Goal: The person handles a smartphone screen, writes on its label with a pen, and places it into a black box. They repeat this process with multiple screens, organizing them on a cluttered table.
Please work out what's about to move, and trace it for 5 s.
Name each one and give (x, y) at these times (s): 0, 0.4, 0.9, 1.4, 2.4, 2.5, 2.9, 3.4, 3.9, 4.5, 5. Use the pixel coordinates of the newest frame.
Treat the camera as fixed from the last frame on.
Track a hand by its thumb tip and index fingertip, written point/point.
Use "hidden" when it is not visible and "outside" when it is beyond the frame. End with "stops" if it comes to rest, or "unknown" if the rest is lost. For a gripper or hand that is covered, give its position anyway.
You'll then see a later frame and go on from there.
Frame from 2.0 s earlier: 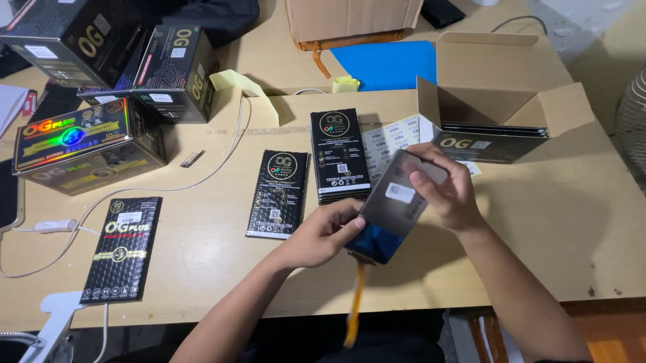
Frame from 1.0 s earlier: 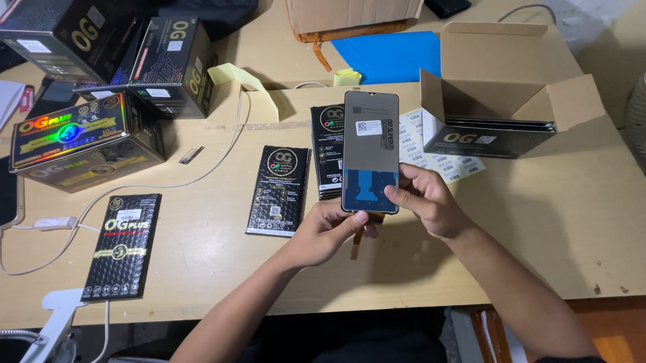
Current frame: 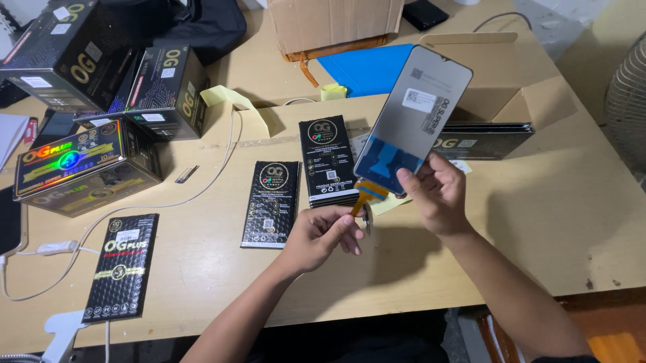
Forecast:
phone screen with orange flex cable: (414, 119) (469, 91) (427, 106) (414, 114) (323, 170) (331, 173) (337, 178) (341, 181) (367, 196) (368, 192) (356, 197)
sheet of barcode stickers: (404, 182) (404, 182) (404, 182) (404, 182) (404, 182) (381, 161) (385, 163) (382, 166) (387, 158) stops
small white barcode sticker: hidden hidden hidden hidden hidden hidden hidden (410, 185) (385, 194) (374, 195) (353, 197)
left hand: (353, 220)/(365, 215) (365, 241)/(371, 218) (361, 239)/(362, 205) (367, 253)/(371, 250) (299, 190)/(317, 191) (304, 191)/(322, 193) (307, 193)/(326, 195) (312, 195)/(330, 198) (341, 209)/(353, 212) (343, 215)/(353, 216) (341, 207)/(345, 194)
right hand: (399, 167)/(401, 169) (454, 127)/(452, 130) (424, 138)/(422, 133) (417, 147)/(413, 136) (387, 187)/(390, 177) (389, 199)/(403, 185) (394, 186)/(400, 186) (407, 183)/(411, 190) (376, 200)/(378, 191) (364, 194)/(383, 182) (364, 198)/(368, 179)

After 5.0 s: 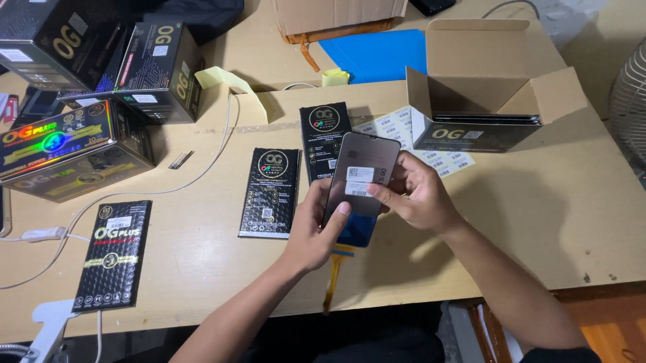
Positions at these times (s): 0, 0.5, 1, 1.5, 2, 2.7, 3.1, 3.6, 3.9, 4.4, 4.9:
phone screen with orange flex cable: (361, 189) (338, 189) (320, 183) (315, 193) (340, 189) (347, 203) (346, 203) (345, 202) (345, 203) (345, 202) (340, 197)
pen: (367, 206) (367, 206) (370, 171) (425, 146) (441, 195) (424, 207) (423, 206) (425, 206) (423, 207) (422, 207) (447, 172)
small white barcode sticker: (357, 189) (341, 188) (325, 181) (315, 192) (342, 185) (351, 202) (351, 201) (350, 201) (350, 202) (350, 201) (342, 194)
left hand: (345, 198)/(349, 185) (318, 185)/(333, 165) (310, 176)/(315, 157) (333, 185)/(321, 183) (346, 192)/(343, 185) (365, 213)/(360, 183) (363, 215)/(357, 184) (363, 213)/(358, 181) (363, 214)/(358, 182) (363, 213)/(358, 180) (349, 206)/(339, 176)
right hand: (369, 189)/(374, 171) (392, 211)/(399, 216) (396, 209)/(405, 216) (402, 188)/(398, 178) (374, 197)/(388, 194) (368, 184)/(386, 202) (367, 184)/(386, 202) (371, 181)/(390, 202) (369, 183)/(388, 201) (369, 181)/(388, 201) (400, 161)/(411, 184)

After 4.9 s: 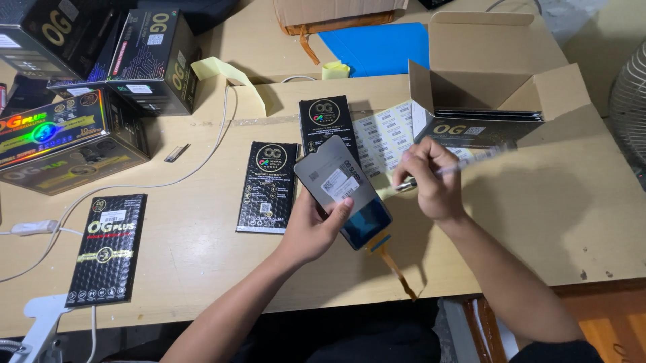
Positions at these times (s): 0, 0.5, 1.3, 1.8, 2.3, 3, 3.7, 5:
phone screen with orange flex cable: (342, 192) (346, 194) (402, 166) (443, 121) (441, 122) hidden hidden hidden
black OG bubble sleeve: (268, 187) (268, 187) (264, 185) (323, 176) (323, 187) (356, 177) (503, 107) hidden
black OG bubble sleeve: (327, 128) (327, 128) (327, 128) (327, 128) (327, 128) (327, 128) (327, 128) (341, 180)
pen: (452, 167) hidden hidden (368, 200) stops
small white barcode sticker: (344, 189) (348, 189) (408, 160) (455, 117) (450, 126) hidden hidden hidden
left hand: (351, 201)/(341, 171) (351, 195)/(348, 176) (295, 180)/(252, 154) (339, 196)/(319, 143) (351, 203)/(344, 154) (356, 205)/(337, 163) (313, 152)/(305, 140) (351, 208)/(331, 139)
right hand: (404, 157)/(414, 180) (387, 165)/(386, 156) (434, 136)/(435, 104) (490, 115)/(508, 87) (495, 130)/(527, 104) (376, 188)/(392, 155) (483, 101)/(470, 93) (412, 160)/(386, 152)

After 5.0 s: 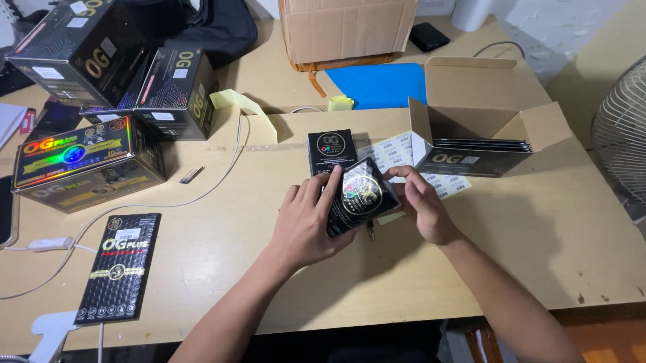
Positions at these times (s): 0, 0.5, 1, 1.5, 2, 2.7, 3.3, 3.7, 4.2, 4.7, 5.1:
phone screen with orange flex cable: hidden (390, 172) (402, 150) (344, 168) (350, 174) (320, 131) (340, 157) (338, 155) (353, 209) (351, 213) (357, 209)
black OG bubble sleeve: (348, 200) (321, 197) (288, 196) (295, 196) stops
left hand: (354, 229)/(337, 164) (332, 223)/(335, 162) (297, 175)/(272, 174) (301, 176)/(301, 163) (327, 206)/(326, 190) (299, 182)/(292, 163) (305, 202)/(301, 179) (326, 199)/(321, 168) (313, 208)/(331, 200) (315, 189)/(336, 189) (311, 197)/(328, 200)
right hand: (411, 185)/(386, 177) (429, 160)/(423, 161) (455, 143)/(448, 154) (393, 177)/(386, 176) (401, 166)/(410, 166) (391, 219)/(393, 217) (386, 230)/(389, 225) (407, 201)/(412, 199) (406, 182)/(407, 193) (416, 179)/(417, 190) (421, 173)/(419, 186)

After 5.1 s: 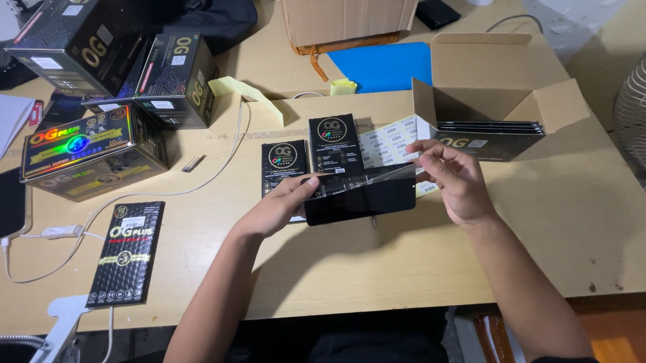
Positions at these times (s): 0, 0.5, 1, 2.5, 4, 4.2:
phone screen with orange flex cable: (359, 196) (362, 177) (356, 161) (381, 190) (362, 136) (361, 140)
left hand: (312, 184)/(330, 187) (315, 176)/(334, 171) (315, 169)/(337, 154) (325, 176)/(346, 173) (357, 203)/(364, 215) (351, 198)/(364, 214)
right hand: (426, 158)/(423, 171) (430, 157)/(430, 168) (379, 193)/(375, 175) (415, 190)/(422, 180) (385, 190)/(376, 162) (386, 185)/(377, 158)

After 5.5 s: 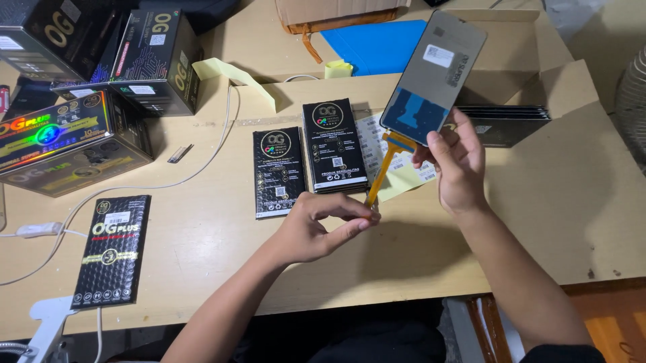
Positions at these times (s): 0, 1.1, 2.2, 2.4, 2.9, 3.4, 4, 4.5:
phone screen with orange flex cable: (433, 79) (347, 139) (321, 133) (322, 133) (330, 136) (331, 136) (342, 141) (345, 143)
sheet of barcode stickers: (400, 161) (400, 161) (404, 150) (400, 149) (402, 145) (401, 146) (404, 143) (408, 144)
left hand: (372, 223)/(377, 213) (326, 174)/(337, 165) (304, 168)/(315, 162) (304, 168)/(315, 162) (307, 170)/(318, 166) (305, 171)/(318, 167) (312, 176)/(322, 173) (314, 180)/(325, 178)
right hand: (432, 135)/(438, 105) (371, 200)/(366, 170) (430, 174)/(438, 161) (423, 169)/(437, 154) (422, 162)/(434, 149) (431, 160)/(437, 150) (432, 152)/(433, 145) (434, 153)/(438, 149)

